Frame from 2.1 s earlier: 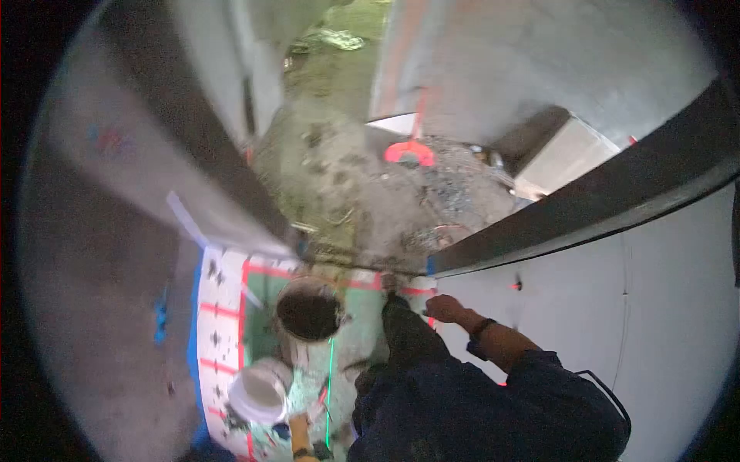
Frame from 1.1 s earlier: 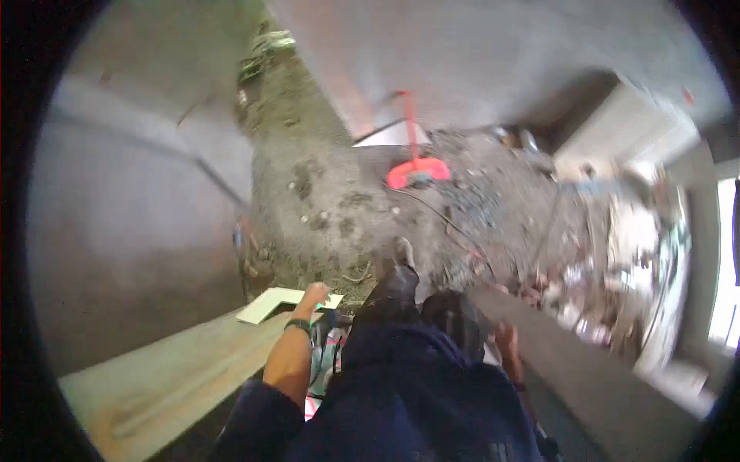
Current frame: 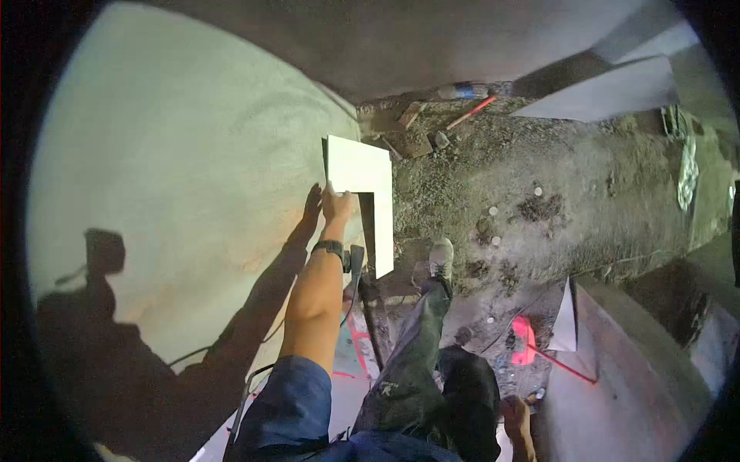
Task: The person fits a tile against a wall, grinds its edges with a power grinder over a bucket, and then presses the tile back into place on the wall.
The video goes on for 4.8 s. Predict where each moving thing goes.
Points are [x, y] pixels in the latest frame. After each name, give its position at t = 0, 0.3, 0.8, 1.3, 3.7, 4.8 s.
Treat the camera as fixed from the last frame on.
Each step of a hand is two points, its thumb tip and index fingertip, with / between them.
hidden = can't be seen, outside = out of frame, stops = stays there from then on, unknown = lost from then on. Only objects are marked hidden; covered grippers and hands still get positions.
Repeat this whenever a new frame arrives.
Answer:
L-shaped light grey tile: [370, 176] [370, 177] [357, 175] [380, 232] [150, 310] [106, 256]
left hand: [348, 190]/[328, 181] [346, 183]/[329, 175] [354, 182]/[330, 173] [420, 375]/[409, 371] [134, 349]/[136, 341] [113, 300]/[115, 295]
right hand: [506, 404]/[505, 405] [514, 302]/[520, 295] [341, 153]/[331, 152] [369, 203]/[369, 201] [94, 333]/[94, 332] [71, 272]/[71, 273]

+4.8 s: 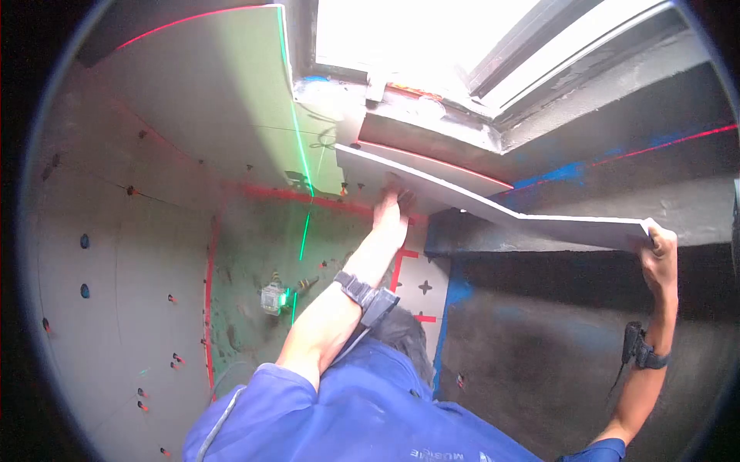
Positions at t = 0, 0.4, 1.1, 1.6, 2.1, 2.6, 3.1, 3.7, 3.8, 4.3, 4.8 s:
L-shaped light grey tile: [497, 219] [504, 183] [519, 208] [519, 212] [509, 204] [494, 177] [477, 165] [471, 167] stops
left hand: [387, 181]/[395, 182] [401, 157]/[401, 161] [472, 220]/[469, 197] [444, 256]/[448, 238] [474, 212]/[483, 210] [425, 150]/[405, 157] [427, 132]/[388, 144] stops
right hand: [635, 243]/[637, 232] [624, 185]/[623, 177] [670, 181]/[668, 181] [672, 188]/[672, 187] [647, 177]/[645, 176] [634, 165]/[632, 163] [611, 159]/[609, 154] [599, 161]/[597, 158] stops

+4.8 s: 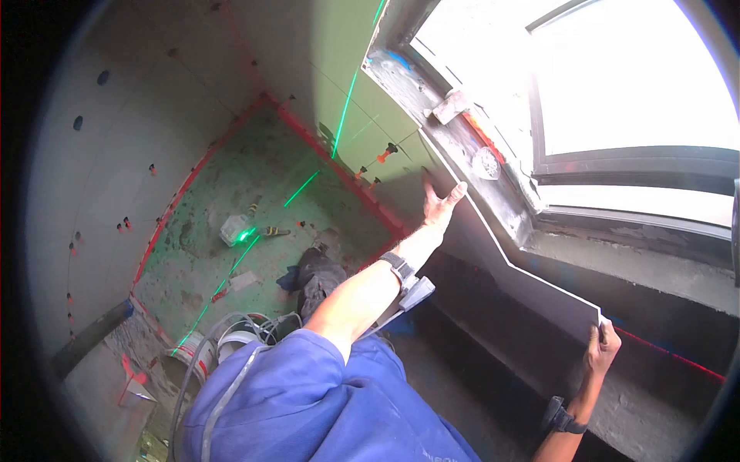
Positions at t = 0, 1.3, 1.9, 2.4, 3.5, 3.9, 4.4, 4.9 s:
L-shaped light grey tile: [486, 249] [512, 258] [508, 254] [510, 254] [505, 249] [498, 243] [497, 235] [511, 228]
left hand: [466, 187]/[424, 172] [424, 134]/[430, 127] [426, 136]/[428, 128] [425, 137]/[428, 129] [409, 138]/[428, 127] [405, 133]/[421, 121] [359, 260]/[358, 250] [343, 286]/[341, 278]
right hand: [594, 325]/[596, 318] [601, 310]/[602, 302] [602, 310]/[603, 301] [604, 306]/[605, 297] [604, 303]/[605, 296] [607, 304]/[607, 298] [616, 302]/[617, 293] [612, 298]/[614, 291]

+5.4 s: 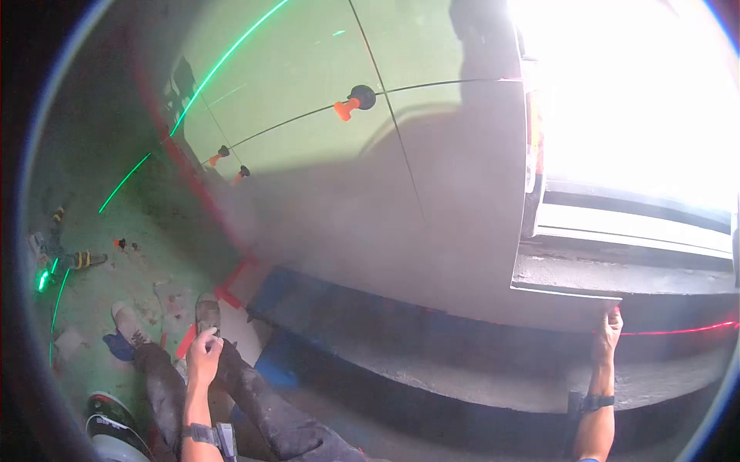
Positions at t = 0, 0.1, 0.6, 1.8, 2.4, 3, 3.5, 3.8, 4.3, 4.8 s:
L-shaped light grey tile: [474, 243] [476, 242] [473, 243] [497, 252] [498, 250] [475, 244] stops
right hand: [604, 310]/[602, 303] [604, 309]/[601, 305] [605, 311]/[607, 317] [610, 309]/[608, 305] [611, 311]/[609, 307] [606, 313]/[609, 318] [603, 311]/[603, 314] [604, 312]/[605, 315] [605, 312]/[609, 318] [607, 313]/[612, 319]

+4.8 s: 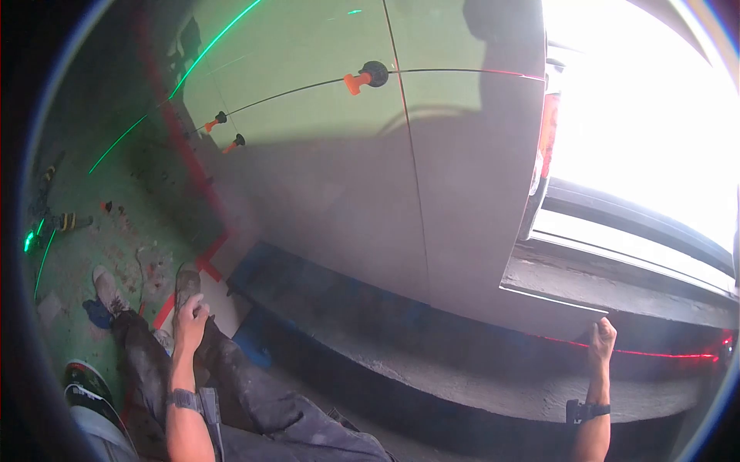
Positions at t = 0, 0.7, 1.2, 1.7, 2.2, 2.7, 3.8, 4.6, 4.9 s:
L-shaped light grey tile: [472, 240] [473, 239] [471, 241] [471, 239] [471, 238] [483, 234] [465, 239] [512, 291] [528, 307]
left hand: [205, 308]/[199, 296] [204, 309]/[198, 296] [205, 308]/[199, 295] [204, 307]/[199, 296] [203, 308]/[198, 296] [195, 307]/[192, 293] [195, 325]/[187, 312] [144, 440]/[123, 418] [170, 451]/[142, 424]
right hand: [594, 325]/[598, 332] [593, 324]/[598, 331] [593, 324]/[600, 332] [593, 324]/[600, 332] [593, 324]/[600, 332] [595, 323]/[595, 328] [592, 322]/[597, 330] [592, 313]/[586, 310] [591, 313]/[587, 308]

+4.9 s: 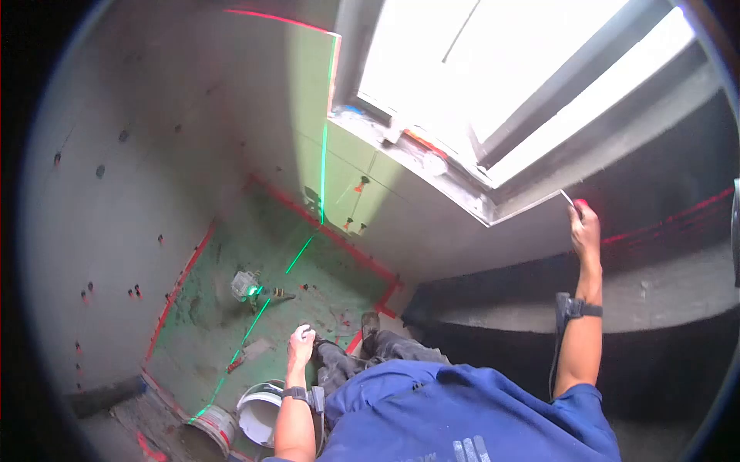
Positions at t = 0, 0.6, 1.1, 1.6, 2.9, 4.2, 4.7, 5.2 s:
L-shaped light grey tile: [465, 229] [486, 230] [490, 231] [480, 227] [154, 420] hidden hidden hidden
left hand: [313, 333]/[307, 326] [301, 350]/[302, 349] [304, 342]/[305, 340] [303, 342]/[304, 340] [162, 420]/[164, 415] [127, 461]/[131, 457] unknown
right hand: [571, 207]/[571, 205] [569, 206]/[571, 202] [569, 208]/[573, 203] [565, 209]/[566, 204] [104, 369]/[112, 349] unknown

